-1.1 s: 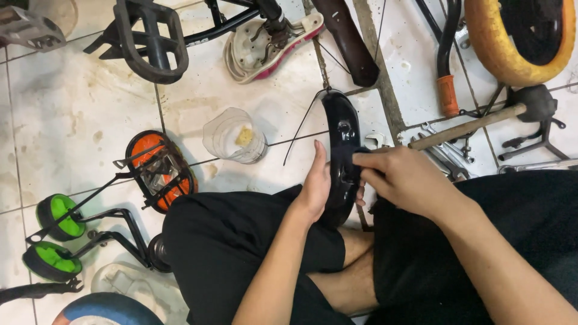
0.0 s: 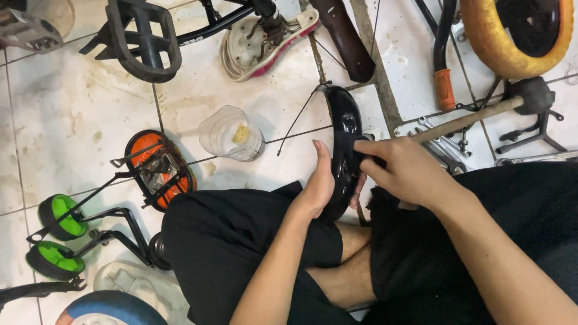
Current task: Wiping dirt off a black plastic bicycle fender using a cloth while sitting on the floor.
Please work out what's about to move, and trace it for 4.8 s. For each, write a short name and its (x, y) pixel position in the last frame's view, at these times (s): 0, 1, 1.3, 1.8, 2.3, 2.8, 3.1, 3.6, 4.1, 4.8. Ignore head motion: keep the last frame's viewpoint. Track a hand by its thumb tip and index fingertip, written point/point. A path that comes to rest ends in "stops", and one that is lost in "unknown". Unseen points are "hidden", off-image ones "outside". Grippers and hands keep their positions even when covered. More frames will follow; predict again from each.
glossy black bicycle fender: (346, 149) (342, 143) (338, 142) (335, 137) (332, 137) (324, 132) (317, 134) (312, 135) (299, 133) (293, 133)
dark cloth: (358, 151) (369, 150) (366, 155) (355, 169) (339, 176) (328, 169) (321, 181) (335, 176) (335, 179) (331, 191)
left hand: (308, 138)/(361, 176) (303, 133)/(370, 122) (290, 139)/(362, 120) (286, 139)/(358, 128) (281, 134)/(355, 138) (279, 123)/(349, 136) (285, 121)/(341, 129) (287, 121)/(334, 133) (267, 121)/(319, 123) (304, 135)/(309, 125)
right hand: (368, 163)/(352, 147) (374, 167)/(356, 147) (369, 180)/(368, 177) (365, 201)/(368, 191) (354, 199)/(354, 181) (349, 191)/(341, 178) (341, 197)/(331, 182) (359, 204)/(347, 189) (357, 205)/(345, 192) (352, 202)/(330, 194)

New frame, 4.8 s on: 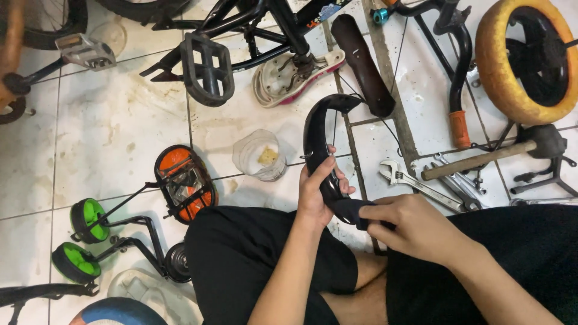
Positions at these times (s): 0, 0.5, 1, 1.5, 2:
glossy black bicycle fender: (318, 155) (317, 151) (324, 145) (324, 144) (328, 147)
dark cloth: (352, 211) (360, 201) (362, 192) (363, 194) (368, 188)
left hand: (329, 158)/(332, 149) (323, 150)/(328, 146) (339, 163)/(325, 146) (338, 166)/(328, 142) (343, 170)/(341, 152)
right hand: (372, 223)/(351, 214) (373, 219)/(356, 204) (366, 210)/(360, 199) (373, 213)/(365, 197) (384, 209)/(380, 203)

